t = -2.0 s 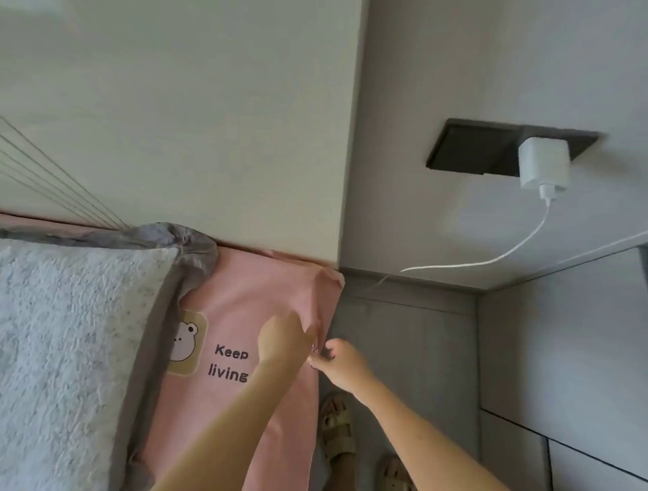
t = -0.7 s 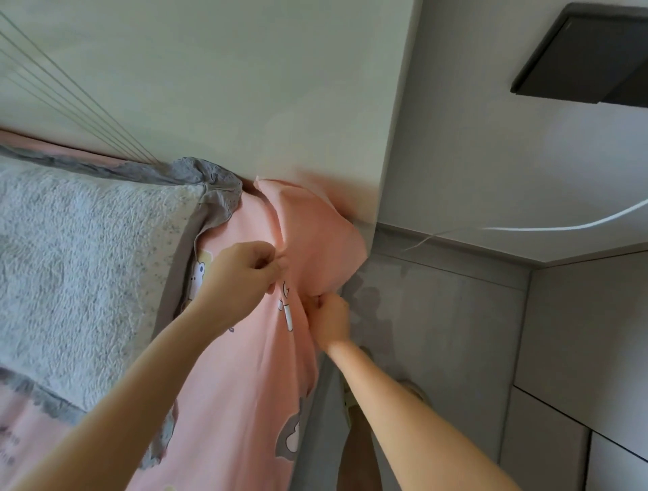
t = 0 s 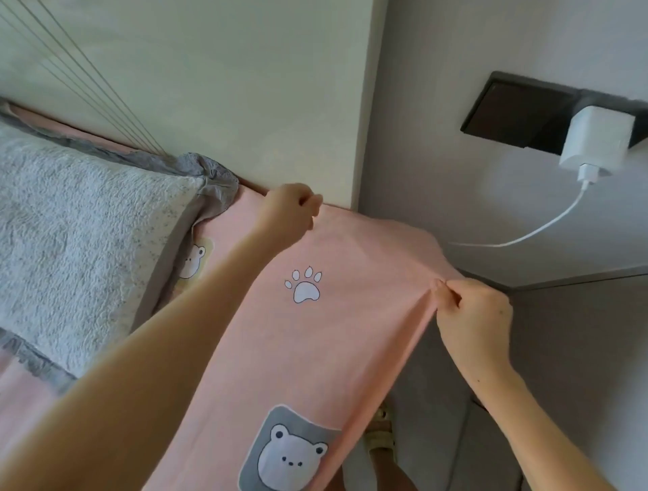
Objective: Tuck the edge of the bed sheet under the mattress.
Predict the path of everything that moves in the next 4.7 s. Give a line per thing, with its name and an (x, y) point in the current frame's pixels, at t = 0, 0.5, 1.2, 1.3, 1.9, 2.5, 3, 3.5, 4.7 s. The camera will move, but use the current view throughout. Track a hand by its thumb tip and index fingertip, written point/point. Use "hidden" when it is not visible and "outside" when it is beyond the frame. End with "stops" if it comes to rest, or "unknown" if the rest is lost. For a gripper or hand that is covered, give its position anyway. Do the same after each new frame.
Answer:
pink bear-print bed sheet: (289, 344) (247, 381) outside outside outside outside outside outside outside
left hand: (311, 198)/(312, 217) (229, 325)/(233, 339) outside outside outside outside outside outside outside
right hand: (436, 284)/(452, 318) (395, 297)/(402, 304) outside outside outside outside outside outside outside

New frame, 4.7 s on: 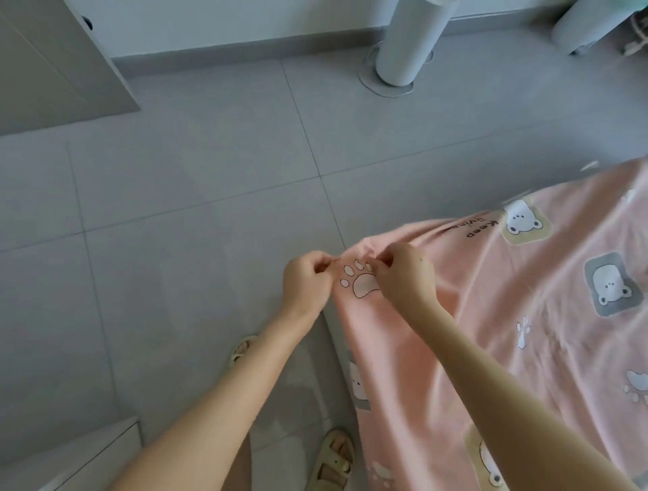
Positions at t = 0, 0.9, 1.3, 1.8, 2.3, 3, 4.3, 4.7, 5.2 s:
pink bear-print bed sheet: (506, 324) (533, 311) (521, 271) (506, 282) (532, 284) (558, 258) outside outside outside
left hand: (341, 261)/(343, 270) (349, 239)/(347, 246) (281, 174)/(270, 202) (277, 189)/(270, 216) (347, 201)/(343, 207) (436, 212)/(423, 214) (634, 93)/(595, 105) (568, 131)/(553, 139) (626, 117)/(614, 125)
right hand: (375, 256)/(377, 267) (426, 254)/(423, 258) (402, 237)/(399, 238) (406, 246)/(397, 247) (441, 213)/(467, 230) (466, 219)/(459, 222) (614, 152)/(613, 153) (629, 161)/(631, 180) outside

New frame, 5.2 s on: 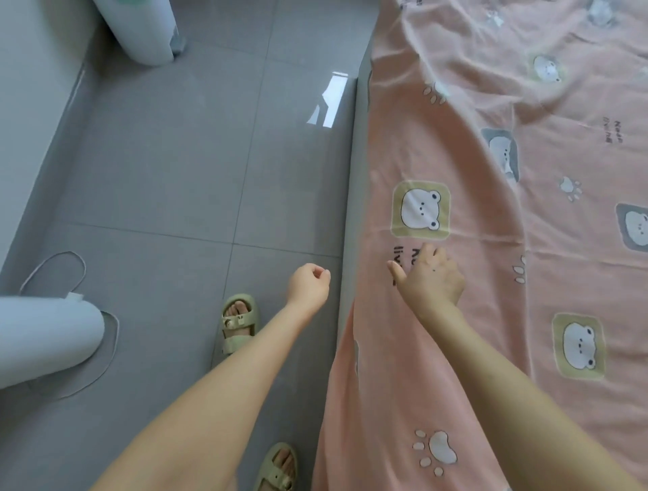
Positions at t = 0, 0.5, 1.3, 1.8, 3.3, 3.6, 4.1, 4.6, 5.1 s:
pink bear-print bed sheet: (496, 243) (484, 154) (511, 137) (518, 158) (509, 141) (509, 141) (490, 93) (490, 76) (496, 58)
left hand: (323, 268)/(323, 272) (352, 180)/(352, 190) (403, 150)/(399, 163) (404, 161)/(395, 172) (282, 97)/(278, 106) (347, 21)/(343, 33) outside outside outside
right hand: (391, 259)/(425, 255) (407, 193)/(401, 193) (457, 123)/(474, 136) (489, 116)/(504, 126) (409, 102)/(418, 109) (426, 11)/(437, 29) outside outside outside

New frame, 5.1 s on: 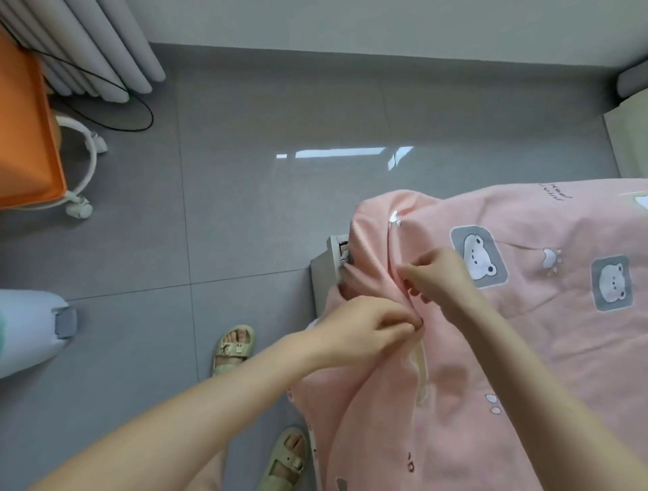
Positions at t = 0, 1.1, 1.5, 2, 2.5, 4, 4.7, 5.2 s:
pink bear-print bed sheet: (486, 334) (490, 302) (497, 325) (518, 340) (518, 340) (518, 340) outside outside
left hand: (407, 325)/(414, 334) (310, 109)/(308, 121) (293, 187)/(290, 183) (352, 218)/(344, 222) (439, 193)/(414, 196) (576, 121)/(563, 127) outside/(638, 139) outside
right hand: (403, 273)/(404, 286) (407, 258)/(414, 278) (424, 270)/(421, 282) (435, 234)/(443, 253) (474, 186)/(500, 202) (627, 169)/(622, 192) outside outside

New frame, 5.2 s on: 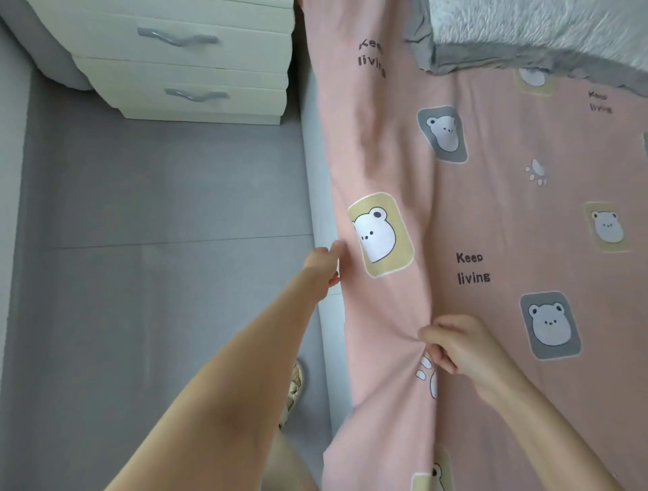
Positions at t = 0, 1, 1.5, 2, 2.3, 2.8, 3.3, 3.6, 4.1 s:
pink bear-print bed sheet: (486, 273) (480, 251) (482, 176) (416, 101) (406, 40) outside outside outside outside
left hand: (338, 242)/(340, 256) (253, 201)/(227, 208) (285, 121)/(273, 129) outside outside outside outside outside outside
right hand: (423, 337)/(435, 350) (404, 288)/(418, 306) (380, 135)/(398, 152) (362, 45)/(373, 50) (390, 12)/outside outside outside outside outside

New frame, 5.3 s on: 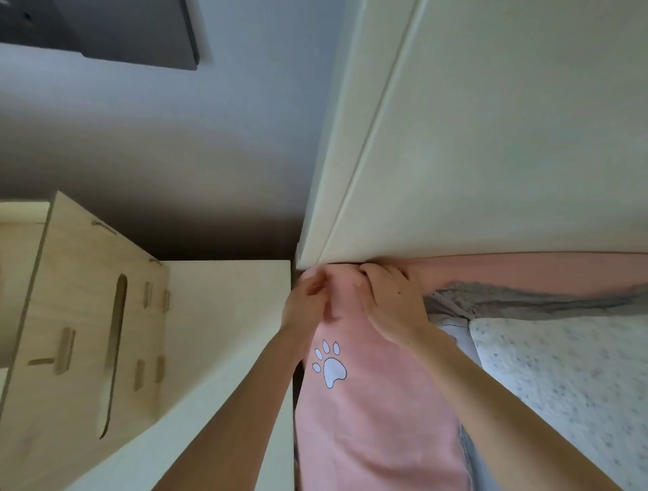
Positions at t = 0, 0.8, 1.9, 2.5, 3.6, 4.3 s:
pink bear-print bed sheet: (380, 385) (384, 380) (379, 381) (407, 367) (443, 395) (445, 397)
left hand: (325, 288)/(332, 274) (320, 276)/(328, 277) (318, 275)/(329, 293) (334, 272)/(384, 284) (406, 261)/(435, 264) (417, 262)/(408, 256)
right hand: (362, 277)/(359, 270) (406, 277)/(397, 275) (364, 274)/(365, 276) (411, 274)/(384, 258) (421, 215)/(419, 276) (431, 215)/(425, 272)

